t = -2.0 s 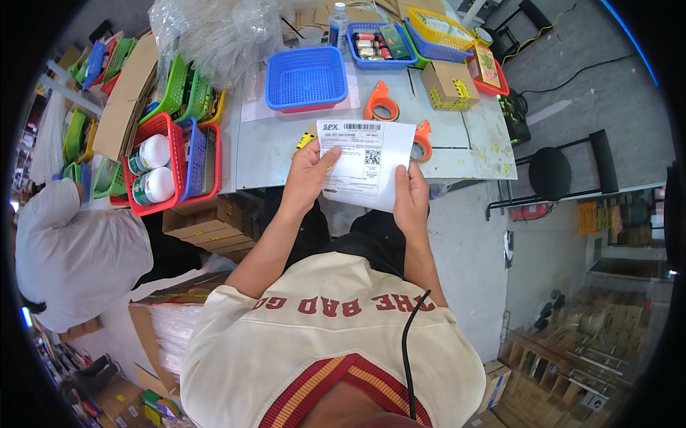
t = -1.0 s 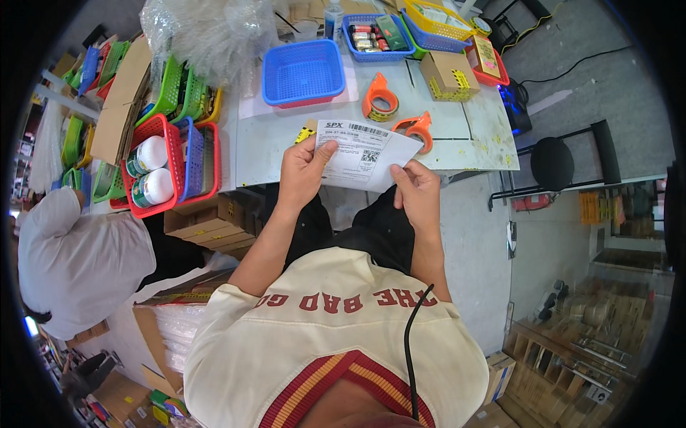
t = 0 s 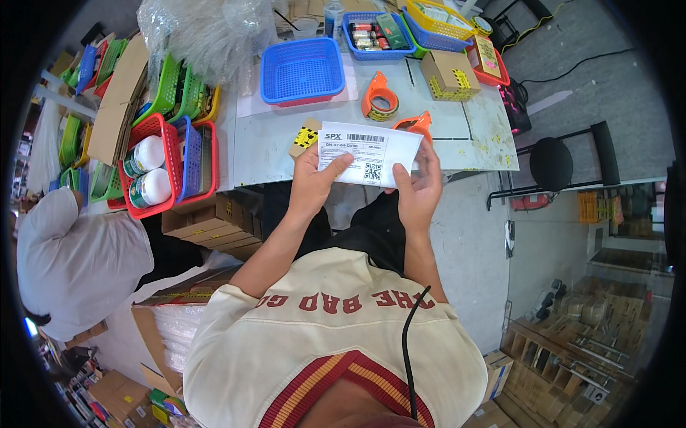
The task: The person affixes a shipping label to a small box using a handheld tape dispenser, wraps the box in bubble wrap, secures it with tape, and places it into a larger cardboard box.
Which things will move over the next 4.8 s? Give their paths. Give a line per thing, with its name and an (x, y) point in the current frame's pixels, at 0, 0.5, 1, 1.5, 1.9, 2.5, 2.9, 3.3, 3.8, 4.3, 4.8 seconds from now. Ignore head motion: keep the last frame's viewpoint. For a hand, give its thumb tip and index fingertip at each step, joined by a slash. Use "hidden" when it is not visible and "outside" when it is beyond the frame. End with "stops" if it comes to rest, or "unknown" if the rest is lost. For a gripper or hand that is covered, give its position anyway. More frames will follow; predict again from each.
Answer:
white SPX shipping label: (368, 155) (373, 161) (373, 163) (377, 155) (384, 156) (356, 151) (372, 182) (362, 204) (359, 203) (362, 209) (361, 210)
left hand: (349, 155)/(348, 142) (358, 170)/(359, 159) (358, 170)/(361, 167) (362, 166)/(366, 167) (367, 181)/(370, 178) (343, 177)/(343, 166) (330, 159)/(325, 139) (349, 184)/(353, 175) (350, 178)/(352, 178) (356, 189)/(358, 183) (357, 191)/(359, 186)
right hand: (401, 159)/(413, 143) (404, 161)/(392, 158) (403, 161)/(394, 160) (367, 173)/(367, 170) (375, 177)/(375, 177) (432, 175)/(432, 178) (396, 186)/(395, 177) (383, 191)/(376, 175) (384, 195)/(373, 183) (385, 200)/(378, 188) (374, 197)/(371, 193)

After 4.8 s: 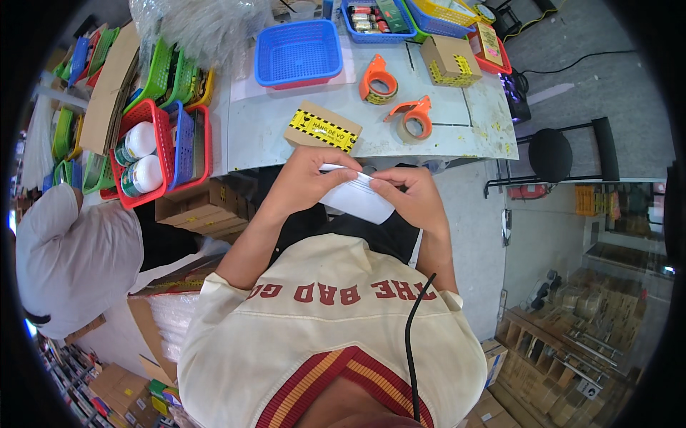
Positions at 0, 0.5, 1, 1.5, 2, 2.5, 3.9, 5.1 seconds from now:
white SPX shipping label: (358, 196) (342, 168) (325, 126) (325, 130) (325, 123) (328, 129) (319, 123) (319, 123)
orange dispenser with clear tape: (413, 120) (413, 120) (413, 120) (413, 120) (413, 120) (415, 112) (376, 185) (352, 188)
left hand: (354, 176)/(357, 171) (331, 145)/(333, 145) (287, 135)/(300, 127) (298, 136)/(299, 121) (298, 120)/(305, 104) (315, 129)/(314, 111) (348, 147)/(355, 155) (326, 145)/(329, 147)
right hand: (372, 182)/(369, 178) (367, 170)/(367, 162) (342, 160)/(333, 147) (332, 171)/(326, 153) (331, 181)/(324, 158) (392, 116)/(408, 122) (383, 217)/(380, 209) (356, 211)/(361, 203)

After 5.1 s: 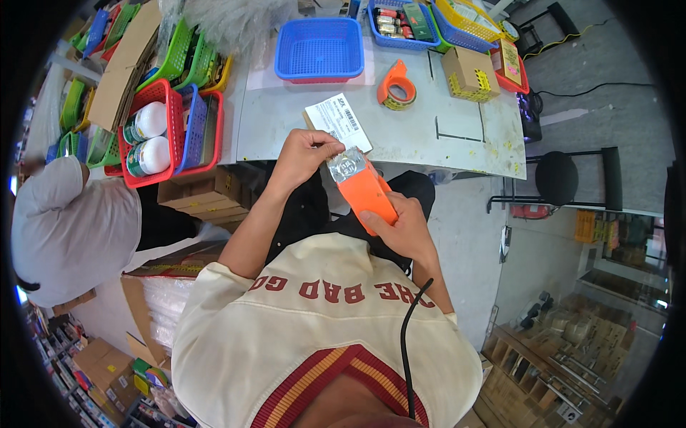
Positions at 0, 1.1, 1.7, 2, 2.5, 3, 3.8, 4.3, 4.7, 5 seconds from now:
orange dispenser with clear tape: (363, 192) (372, 153) stops
left hand: (341, 145)/(343, 147) (333, 89)/(328, 91) (332, 92)/(326, 94) (332, 92)/(326, 96) (335, 96)/(331, 102) (335, 99)/(329, 103) (323, 131)/(317, 133) (329, 120)/(329, 109) (342, 100)/(335, 97) (332, 103)/(327, 96)
right hand: (364, 215)/(370, 207) (374, 163)/(381, 132) (370, 152)/(372, 132) stops

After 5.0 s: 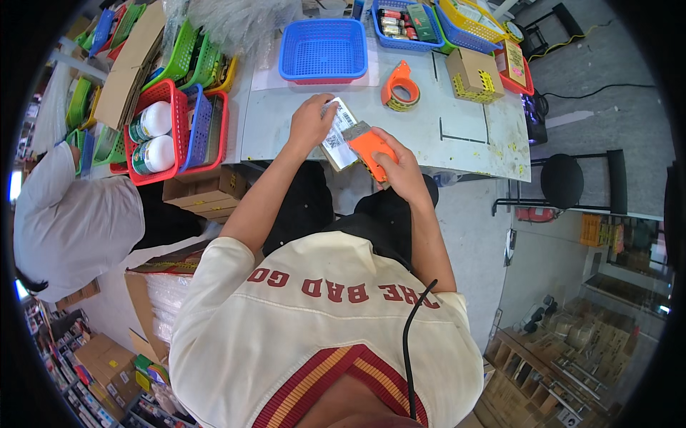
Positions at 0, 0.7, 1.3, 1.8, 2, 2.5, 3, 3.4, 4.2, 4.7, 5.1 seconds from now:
orange dispenser with clear tape: (371, 151) (369, 151) (368, 150) (371, 150) (369, 151) (372, 155) (389, 183) (389, 196) (382, 191) (429, 186) (390, 203)
left hand: (335, 105)/(331, 98) (322, 138)/(315, 121) (338, 163)/(327, 140) (329, 133)/(327, 111) (329, 116)/(328, 100) (346, 101)/(331, 108) (348, 101)/(333, 109) (346, 101)/(332, 109) (367, 159)/(371, 141) (373, 160)/(370, 142) (353, 158)/(369, 174)
right hand: (376, 156)/(372, 133) (376, 154)/(372, 131) (375, 155)/(371, 132) (370, 156)/(371, 133) (368, 153)/(372, 131) (370, 162)/(373, 140) (388, 191)/(391, 166) (389, 200)/(392, 176) (384, 185)/(385, 171) (429, 198)/(439, 168) (392, 233)/(400, 183)

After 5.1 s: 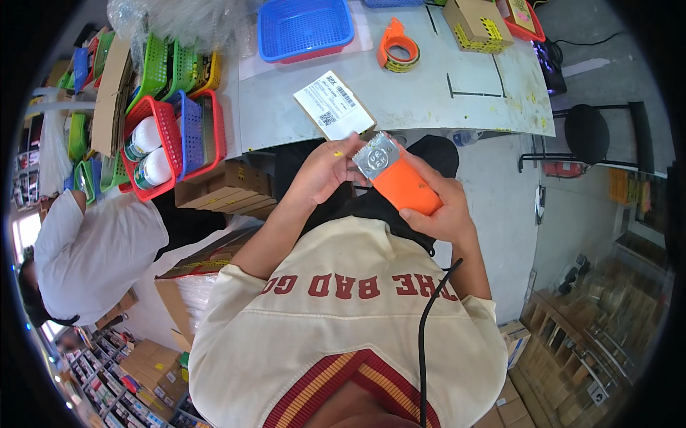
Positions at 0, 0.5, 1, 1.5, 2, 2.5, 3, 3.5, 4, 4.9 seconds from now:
white SPX shipping label: (333, 107) (333, 107) (333, 107) (333, 107) (333, 107) (333, 107) (309, 91) (307, 94) (314, 108) (318, 117)
small cardboard box with yellow fragile tape: (334, 109) (334, 109) (334, 109) (334, 109) (334, 109) (334, 109) (320, 97) (322, 99) (329, 110) (330, 116)
orange dispenser with clear tape: (398, 178) (362, 187) (361, 186) (327, 131) (318, 122) (317, 122) (314, 123) (309, 129) (322, 152) (359, 188)
left hand: (351, 132)/(373, 147) (346, 139)/(350, 141) (324, 113)/(327, 113) (300, 81)/(300, 85) (304, 80)/(301, 86) (302, 82)/(300, 88) (307, 85)/(306, 91) (318, 85)/(321, 83) (323, 80)/(326, 82) (327, 81)/(330, 82)
right hand: (404, 211)/(406, 155) (381, 204)/(389, 143) (383, 196)/(387, 143) (350, 141)/(351, 105) (345, 133)/(346, 104) (341, 135)/(345, 106) (338, 132)/(344, 105) (339, 127)/(341, 102) (356, 137)/(358, 114) (389, 186)/(386, 157)

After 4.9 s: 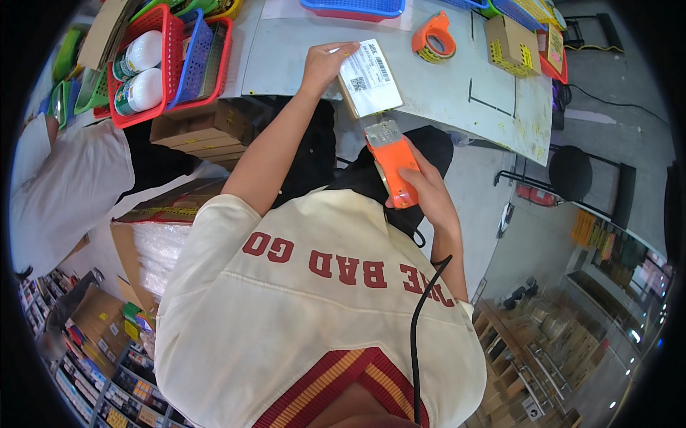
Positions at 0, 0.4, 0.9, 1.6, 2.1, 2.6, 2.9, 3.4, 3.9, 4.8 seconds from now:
white SPX shipping label: (368, 78) (391, 79) (444, 80) (421, 67) (401, 59) (395, 73) (421, 93) (531, 165) (488, 236) hidden
small cardboard box with yellow fragile tape: (366, 81) (381, 82) (414, 77) (401, 70) (387, 67) (378, 79) (414, 96) (520, 152) (477, 240) hidden
orange dispenser with clear tape: (394, 164) (390, 155) (398, 150) (418, 153) (487, 99) stops
left hand: (357, 47)/(357, 48) (354, 45)/(352, 46) (372, 90)/(380, 71) (369, 108)/(384, 73) (365, 119)/(376, 89) (322, 51)/(329, 52) (339, 52)/(353, 60) (336, 61)/(337, 54) (331, 66)/(333, 59) (304, 56)/(305, 47)
right hand: (399, 168)/(399, 138) (390, 159)/(394, 132) (393, 154)/(398, 126) (423, 139)/(427, 124) (418, 85)/(442, 59) (353, 114)/(363, 84) (391, 134)/(404, 113) (480, 172)/(515, 168) (468, 242)/(486, 238) (526, 68)/(528, 73)

